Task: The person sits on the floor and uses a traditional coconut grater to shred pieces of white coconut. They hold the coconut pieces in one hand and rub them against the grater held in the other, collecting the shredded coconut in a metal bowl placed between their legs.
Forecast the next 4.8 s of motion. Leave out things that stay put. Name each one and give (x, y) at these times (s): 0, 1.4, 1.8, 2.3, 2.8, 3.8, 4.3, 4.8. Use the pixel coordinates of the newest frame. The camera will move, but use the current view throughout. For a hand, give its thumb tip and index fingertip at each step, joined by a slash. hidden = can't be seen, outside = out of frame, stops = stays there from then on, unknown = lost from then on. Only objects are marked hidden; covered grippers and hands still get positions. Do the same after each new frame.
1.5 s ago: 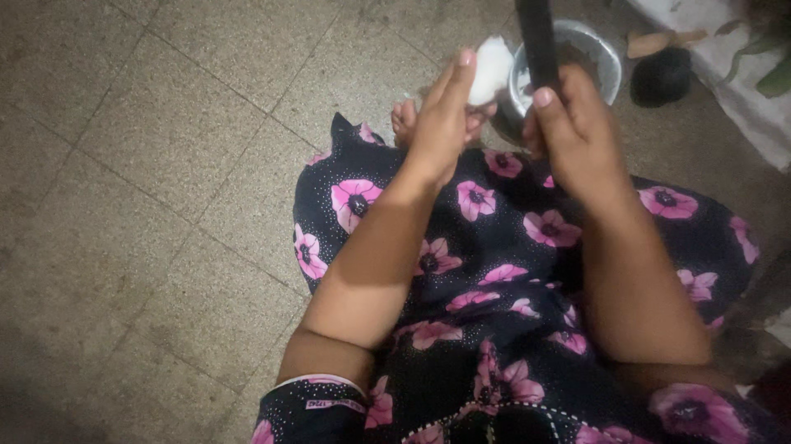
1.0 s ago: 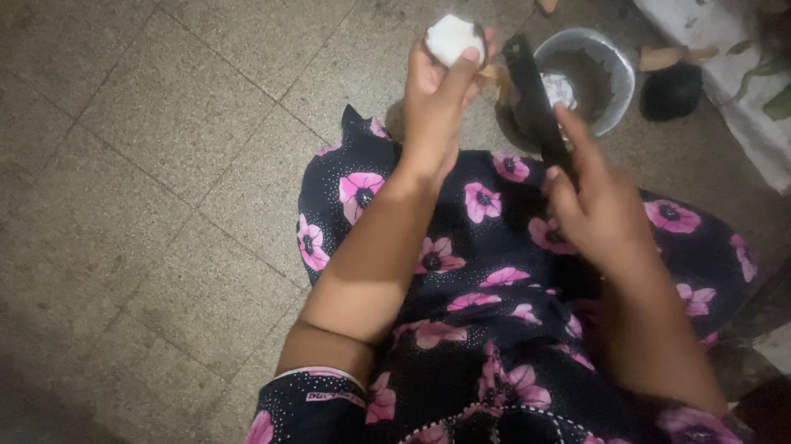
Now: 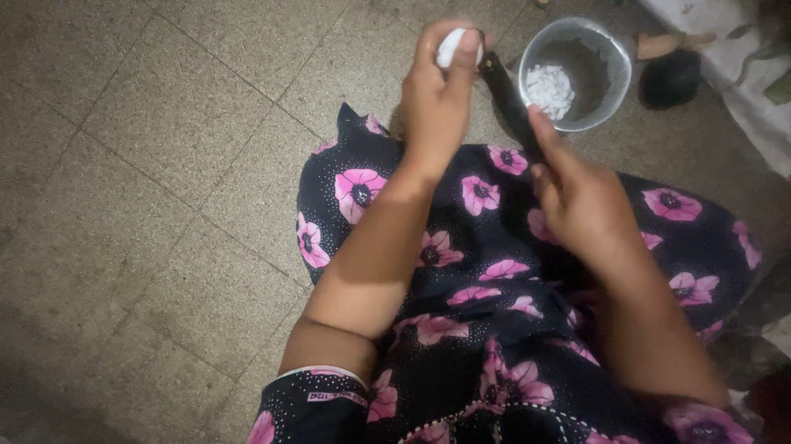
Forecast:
black-bladed knife: (514, 111) (525, 114) (512, 120) (506, 116) (508, 115) (581, 92) (613, 82) (613, 82)
white coconut piece: (459, 48) (456, 54) (455, 51) (460, 56) (458, 43) (438, 15) hidden hidden
black stone: (669, 79) (669, 79) (669, 79) (669, 79) (669, 79) (717, 77) (732, 76) outside
brown coconut shell fragment: hidden (487, 79) (510, 81) (509, 67) (509, 65) (471, 40) (457, 31) hidden
left hand: (470, 42)/(471, 29) (441, 31)/(462, 33) (447, 33)/(463, 26) (461, 48)/(465, 33) (454, 34)/(463, 22) (434, 34)/(441, 1) (430, 33)/(442, 20) (436, 35)/(434, 38)
right hand: (534, 174)/(536, 110) (540, 181)/(551, 115) (529, 183)/(537, 117) (520, 178)/(527, 113) (522, 169)/(525, 113) (657, 82)/(681, 65) (704, 92)/(778, 54) outside

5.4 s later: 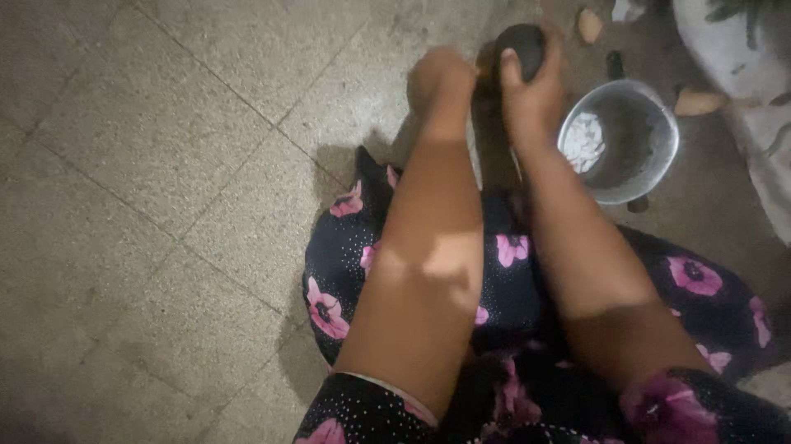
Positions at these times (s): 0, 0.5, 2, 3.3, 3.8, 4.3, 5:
black-bladed knife: (627, 130) (627, 130) (627, 130) (701, 111) (695, 117) (693, 121) (681, 120)
white coconut piece: hidden hidden (461, 14) (634, 115) (662, 138) (658, 148) (661, 165)
black stone: (520, 52) (511, 56) (694, 170) outside stops
left hand: (472, 69)/(453, 74) (462, 74)/(449, 77) (457, 17)/(465, 6) (638, 128)/(637, 100) (661, 153)/(670, 120) (657, 165)/(676, 132) (651, 174)/(675, 143)
right hand: (510, 51)/(552, 17) (496, 60)/(537, 26) (671, 170)/(733, 152) (670, 172)/(678, 140) (635, 159)/(680, 157) (639, 161)/(672, 157) (644, 167)/(672, 151)

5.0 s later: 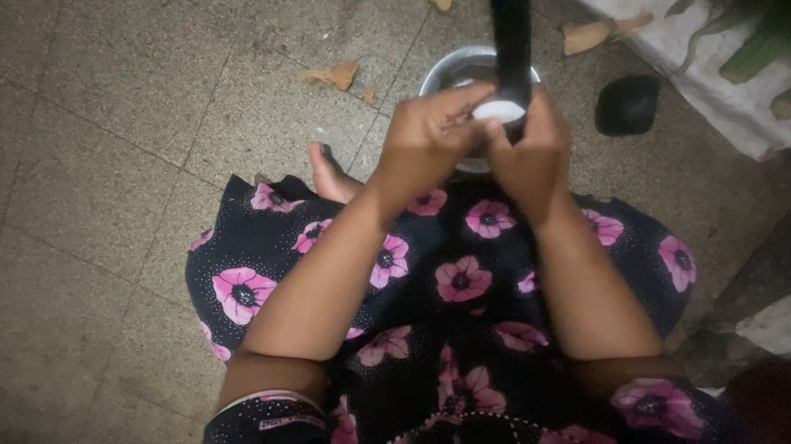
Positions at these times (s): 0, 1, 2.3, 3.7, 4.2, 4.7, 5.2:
black-bladed knife: (513, 59) (528, 46) (455, 75) (445, 77) (445, 78) (457, 75) (472, 75)
white coconut piece: (498, 112) (518, 86) hidden (465, 117) stops
left hand: (486, 125)/(498, 89) (437, 1)/outside (454, 106)/(463, 97) stops
right hand: (490, 117)/(508, 94) (497, 91)/(509, 78) (453, 127)/(451, 126) (447, 126)/(443, 134) (448, 127)/(445, 135) (450, 126)/(456, 130) (450, 129)/(458, 114)

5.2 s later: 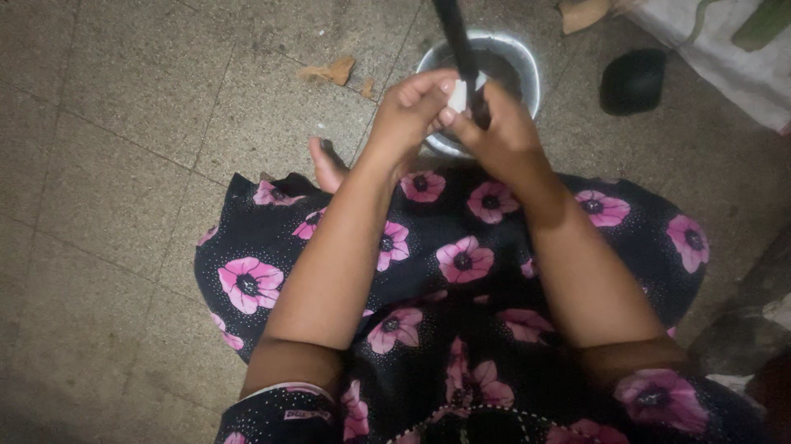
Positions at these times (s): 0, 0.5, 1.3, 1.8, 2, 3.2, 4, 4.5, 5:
black-bladed knife: (462, 55) (467, 51) (476, 53) (463, 54) (473, 56) (494, 60) (488, 60) (457, 54) (495, 60)
white coconut piece: (457, 96) (459, 97) (464, 98) (461, 96) (465, 96) (473, 85) (476, 85) (452, 85) (478, 86)
left hand: (448, 87)/(459, 78) (448, 88)/(460, 81) (453, 88)/(467, 82) (451, 90)/(463, 87) (455, 91)/(469, 84) (460, 96)/(468, 77) (460, 93)/(470, 76) (446, 86)/(452, 69) (465, 94)/(473, 78)
right hand: (442, 114)/(452, 98) (444, 115)/(460, 88) (449, 116)/(461, 92) (449, 113)/(465, 96) (451, 116)/(467, 94) (460, 103)/(473, 78) (461, 94)/(478, 81) (487, 92)/(499, 100) (467, 104)/(472, 86)

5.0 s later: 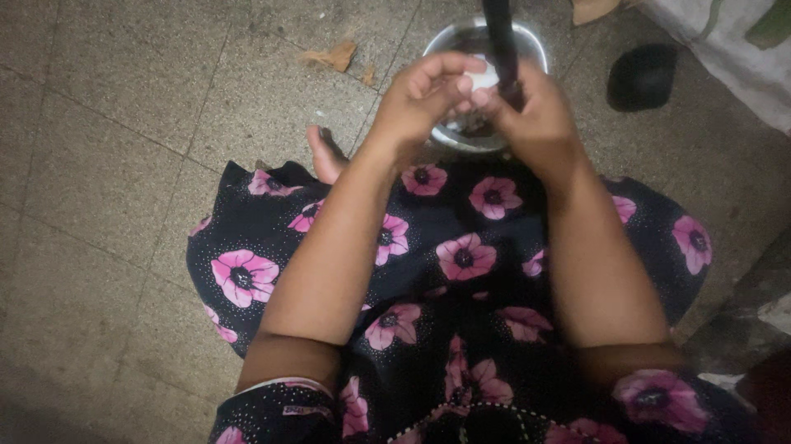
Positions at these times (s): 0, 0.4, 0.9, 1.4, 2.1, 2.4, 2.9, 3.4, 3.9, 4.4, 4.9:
black-bladed knife: (502, 49) (479, 49) (474, 48) (474, 48) (480, 48) (469, 48) (469, 46) (473, 43) (471, 43) (454, 51) (493, 47)
left hand: (468, 84)/(477, 68) (466, 85)/(476, 71) (461, 84)/(469, 68) (462, 81)/(468, 67) (462, 83)/(471, 71) (462, 81)/(466, 71) (461, 85)/(464, 74) (455, 80)/(459, 68) (461, 82)/(466, 73) (462, 88)/(462, 81) (434, 74)/(449, 55)
right hand: (472, 94)/(477, 76) (468, 91)/(454, 88) (467, 90)/(452, 94) (467, 88)/(452, 92) (464, 86)/(446, 82) (463, 85)/(451, 103) (465, 89)/(449, 103) (457, 94)/(462, 91) (463, 90)/(455, 90) (462, 95)/(458, 113) (478, 85)/(505, 68)

